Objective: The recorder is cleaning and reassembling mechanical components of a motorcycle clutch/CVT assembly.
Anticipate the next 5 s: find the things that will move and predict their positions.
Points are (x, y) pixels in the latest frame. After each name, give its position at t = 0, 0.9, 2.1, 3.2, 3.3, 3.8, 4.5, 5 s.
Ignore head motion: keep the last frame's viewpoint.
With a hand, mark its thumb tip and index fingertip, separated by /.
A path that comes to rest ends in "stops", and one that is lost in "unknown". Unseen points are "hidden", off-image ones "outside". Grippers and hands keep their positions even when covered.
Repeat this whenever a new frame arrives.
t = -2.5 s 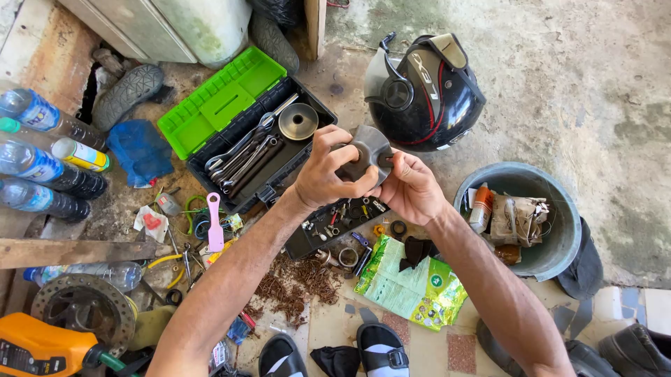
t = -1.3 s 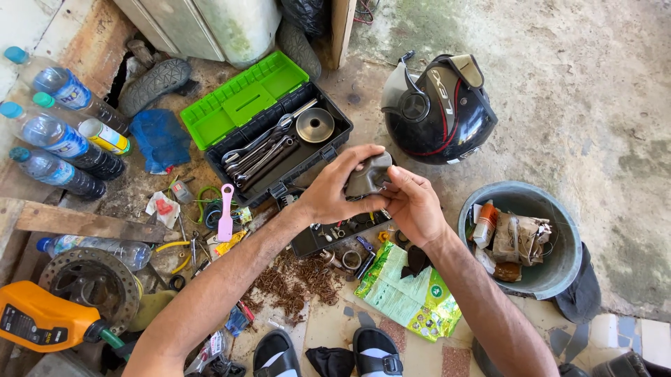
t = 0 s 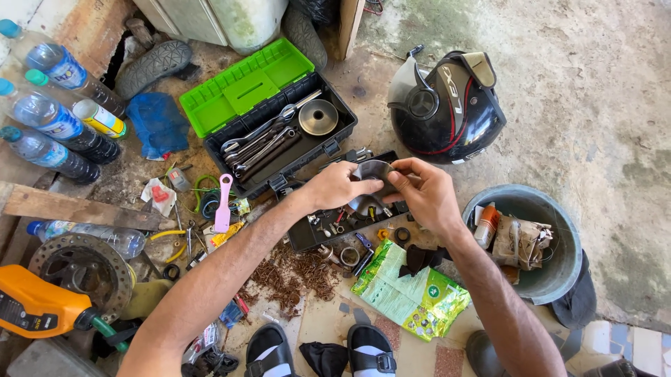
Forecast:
gray metal variator ramp plate: (372, 185) (363, 183) (365, 166) (370, 184) (368, 189) (374, 196) (373, 191) (377, 203)
small black slider piece: (392, 178) (394, 175) (388, 170) (388, 201) (386, 208) hidden hidden (402, 199)
left hand: (379, 186)/(377, 192) (365, 180)/(366, 165) (369, 166)/(373, 151) (377, 198)/(372, 170) (374, 202)/(369, 176) (376, 209)/(373, 186) (375, 204)/(373, 178) (374, 222)/(378, 193)
right hand: (392, 176)/(390, 169) (401, 184)/(393, 164) (395, 187)/(391, 161) (398, 195)/(389, 194) (395, 201)/(390, 200) (405, 224)/(407, 214) (400, 223)/(406, 223) (418, 196)/(415, 196)

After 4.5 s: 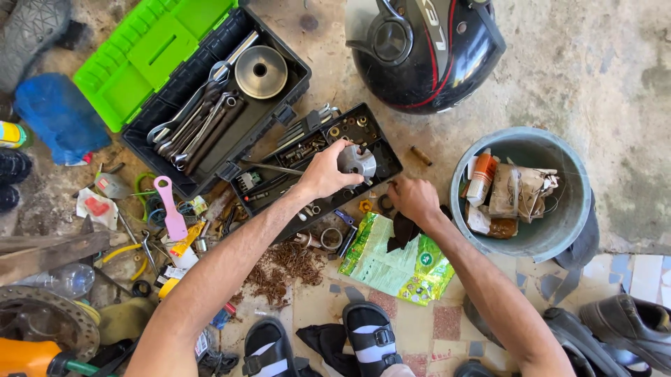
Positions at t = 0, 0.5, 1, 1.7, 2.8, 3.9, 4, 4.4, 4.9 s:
gray metal variator ramp plate: (356, 164) (364, 189) (375, 202) (374, 202) (386, 182) (359, 196) stops
small black slider piece: hidden (392, 177) (393, 179) (385, 185) (400, 165) (379, 180) (376, 181) (384, 170) (377, 182)
left hand: (361, 182)/(353, 147) (364, 213)/(364, 174) (375, 227)/(376, 184) (374, 227)/(371, 189) (389, 209)/(381, 171) (365, 203)/(359, 173) (363, 201)/(359, 172) (368, 198)/(364, 169) (369, 201)/(364, 174)
right hand: (390, 187)/(397, 185) (412, 172)/(408, 171) (406, 178)/(399, 171) (394, 187)/(391, 178) (412, 157)/(408, 144) (389, 183)/(380, 164) (390, 181)/(385, 168) (394, 173)/(390, 155) (384, 183)/(381, 164)

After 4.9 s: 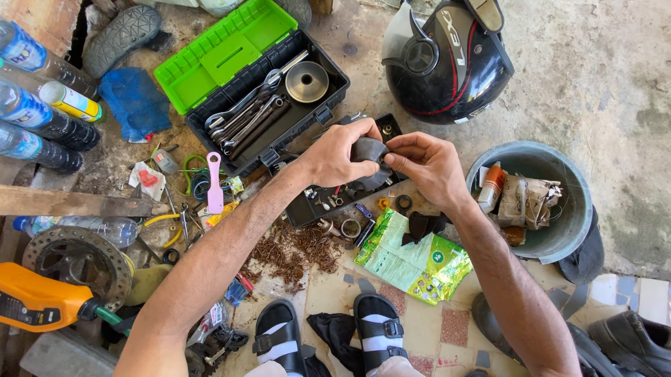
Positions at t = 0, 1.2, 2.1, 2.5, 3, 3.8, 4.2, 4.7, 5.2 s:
gray metal variator ramp plate: (370, 162) (378, 176) (368, 171) (364, 169) (368, 167) (362, 169) (364, 169) (362, 166) (367, 162)
small black slider piece: (385, 159) (393, 174) (382, 164) hidden hidden (384, 157) (381, 164) (390, 152) (385, 148)
left hand: (376, 167)/(374, 146) (384, 172)/(382, 155) (373, 152)/(371, 148) (383, 164)/(370, 153) (391, 165)/(371, 152) (368, 152)/(361, 148) (369, 151)/(361, 147) (365, 144)/(358, 147) (369, 137)/(361, 140)
right hand: (390, 159)/(389, 144) (407, 166)/(375, 172) (410, 142)/(368, 163) (380, 169)/(374, 170) (388, 168)/(383, 167) (396, 155)/(380, 152) (396, 161)/(389, 157) (401, 153)/(388, 135) (399, 151)/(394, 142)

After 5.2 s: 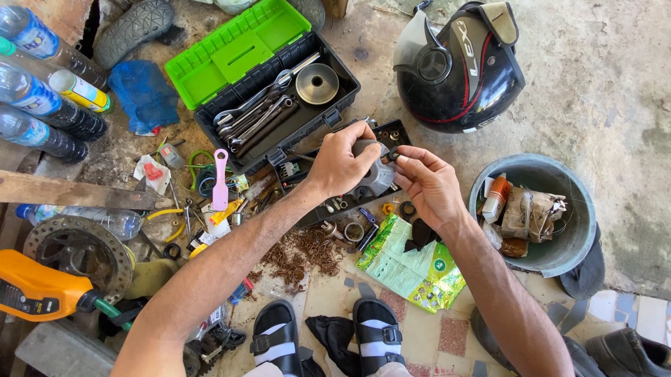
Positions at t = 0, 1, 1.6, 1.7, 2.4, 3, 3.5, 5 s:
gray metal variator ramp plate: (374, 169) (371, 172) (219, 193) (191, 207) (130, 234) (127, 192) (141, 183) (141, 237)
pink plastic brush: (220, 181) (220, 181) (213, 188) (213, 188) (207, 194) (141, 174) (127, 162) (167, 188)
left hand: (377, 144)/(369, 146) (377, 149)/(368, 149) (213, 174)/(208, 173) (184, 191)/(181, 189) (117, 224)/(118, 226) (109, 179)/(111, 180) (123, 172)/(132, 176) (132, 201)/(137, 216)
right hand: (405, 159)/(401, 150) (402, 163)/(401, 155) (294, 166)/(290, 170) (268, 174)/(265, 178) (213, 177)/(211, 178) (167, 175)/(177, 181) (155, 168)/(167, 175) (189, 175)/(193, 170)

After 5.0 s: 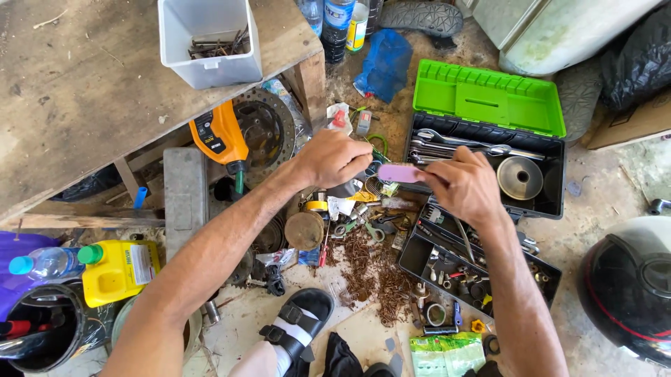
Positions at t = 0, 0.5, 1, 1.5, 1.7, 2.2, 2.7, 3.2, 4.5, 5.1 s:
gray metal variator ramp plate: (346, 185) (345, 190) (343, 193) (341, 187) (339, 188) (332, 183) (326, 183) (369, 194) (635, 296) (644, 309)
pink plastic brush: (404, 174) (402, 184) (377, 193) (389, 176) (374, 184) (390, 166) (376, 180) (379, 188) stops
left hand: (370, 159)/(356, 168) (370, 163)/(356, 174) (371, 164)/(355, 173) (364, 155)/(349, 165) (364, 155)/(349, 168) (348, 149)/(337, 161) (334, 154)/(328, 162) (381, 163)/(367, 176) outside/(665, 265) outside
right hand: (420, 177)/(425, 176) (418, 187)/(424, 182) (396, 192)/(403, 188) (405, 178)/(413, 176) (391, 185)/(398, 182) (401, 169)/(410, 174) (384, 195)/(387, 183) (431, 199)/(434, 177) (665, 317)/outside outside

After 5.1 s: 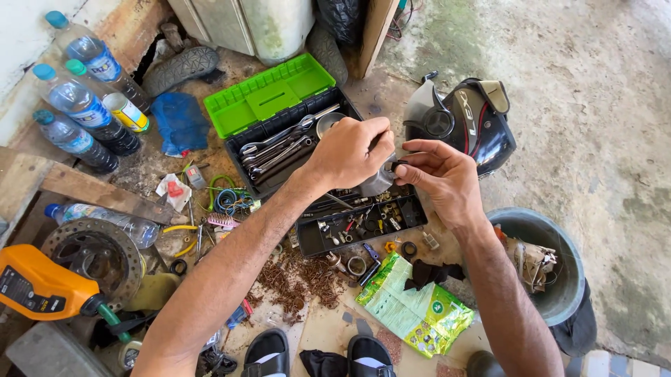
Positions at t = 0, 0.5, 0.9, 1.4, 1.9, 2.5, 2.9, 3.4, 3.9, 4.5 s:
gray metal variator ramp plate: (377, 176) (370, 179) (373, 167) (379, 146) (407, 161) (415, 198) (406, 215) (416, 228) (428, 220) (480, 99)
small black slider piece: (397, 167) (399, 158) (401, 152) (402, 145) hidden hidden hidden hidden hidden hidden
small black slider piece: hidden hidden hidden hidden hidden hidden hidden hidden (443, 222) (522, 95)
left hand: (390, 135)/(381, 142) (386, 144)/(375, 150) (380, 126)/(371, 134) (374, 128)/(374, 124) (400, 159)/(403, 157) (418, 196)/(418, 193) (412, 217)/(408, 210) (417, 236)/(415, 227) (426, 226)/(428, 213) (482, 108)/(489, 77)
right hand: (402, 169)/(404, 146) (382, 177)/(384, 154) (417, 143)/(389, 142) (407, 148)/(399, 141) (427, 172)/(420, 164) (437, 230)/(435, 225) (419, 264)/(406, 258) (424, 244)/(428, 240) (445, 227)/(444, 214) (535, 104)/(536, 91)

